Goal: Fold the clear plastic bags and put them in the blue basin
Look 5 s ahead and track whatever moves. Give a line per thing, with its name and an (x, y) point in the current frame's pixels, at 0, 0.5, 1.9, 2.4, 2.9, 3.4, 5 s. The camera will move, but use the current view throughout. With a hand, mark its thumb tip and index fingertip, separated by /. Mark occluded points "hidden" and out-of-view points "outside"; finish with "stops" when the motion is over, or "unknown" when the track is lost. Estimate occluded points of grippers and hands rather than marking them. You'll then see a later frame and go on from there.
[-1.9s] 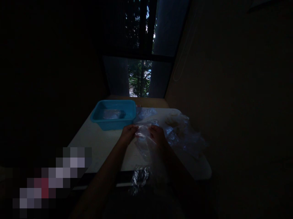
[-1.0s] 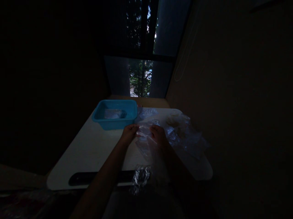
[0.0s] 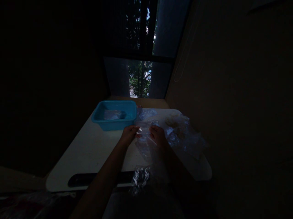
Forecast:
clear plastic bag: (144, 132) (145, 132) (144, 131) (144, 132) (147, 132) (150, 128) (111, 114)
left hand: (140, 127)/(139, 130) (141, 128)/(140, 130) (141, 128)/(139, 130) (141, 127)/(139, 130) (145, 127)/(142, 130) (145, 126)/(143, 128) (100, 111)/(101, 107)
right hand: (149, 128)/(150, 131) (150, 127)/(151, 131) (149, 129)/(151, 133) (149, 130)/(150, 132) (153, 127)/(153, 129) (157, 121)/(157, 120) (113, 111)/(119, 109)

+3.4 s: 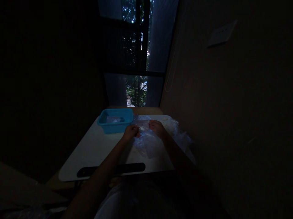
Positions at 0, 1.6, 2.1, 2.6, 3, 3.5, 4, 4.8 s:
clear plastic bag: (144, 128) (112, 120) stops
left hand: (140, 127)/(138, 129) (103, 117)/(104, 114) (102, 117)/(104, 114) (107, 117)/(109, 114) (126, 136)/(128, 135) (123, 148)/(125, 147) (124, 151)/(125, 151) (139, 130)/(139, 133)
right hand: (150, 123)/(150, 122) (113, 117)/(118, 115) unknown

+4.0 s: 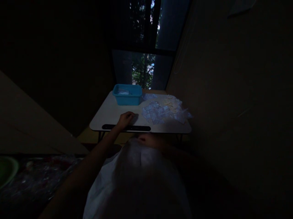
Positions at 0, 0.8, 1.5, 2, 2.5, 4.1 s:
left hand: (134, 115)/(135, 116) (146, 103)/(145, 106) (145, 102)/(145, 104) (144, 101)/(144, 103) unknown
right hand: (138, 137)/(140, 140) (150, 103)/(151, 106) (152, 102)/(153, 106) (148, 107)/(151, 100) (147, 110)/(147, 104) (152, 103)/(151, 106)

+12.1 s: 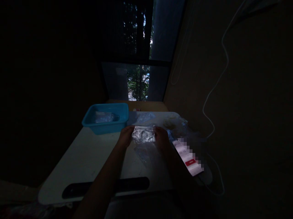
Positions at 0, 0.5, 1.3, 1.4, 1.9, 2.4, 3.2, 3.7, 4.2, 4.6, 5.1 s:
clear plastic bag: (144, 134) (143, 133) (144, 138) (145, 136) (143, 140) (144, 139) (145, 134) (145, 132) stops
left hand: (135, 127)/(136, 129) (135, 126)/(135, 128) (140, 132)/(139, 134) (139, 131)/(138, 132) (141, 133)/(140, 135) (141, 133)/(139, 135) (140, 132)/(139, 135) (140, 131)/(138, 134) (140, 131)/(140, 134) (139, 131)/(139, 132) (139, 131)/(139, 130)

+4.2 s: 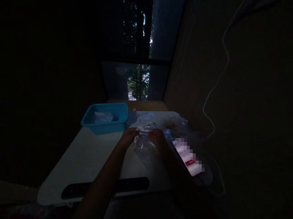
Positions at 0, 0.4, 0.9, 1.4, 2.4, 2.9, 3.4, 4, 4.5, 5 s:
right hand: (147, 133)/(149, 136) (148, 133)/(150, 137) (149, 132)/(151, 136) (149, 132)/(151, 136) (150, 133)/(148, 134) (150, 136)/(147, 135) (150, 132)/(148, 130) (150, 131)/(150, 134) stops

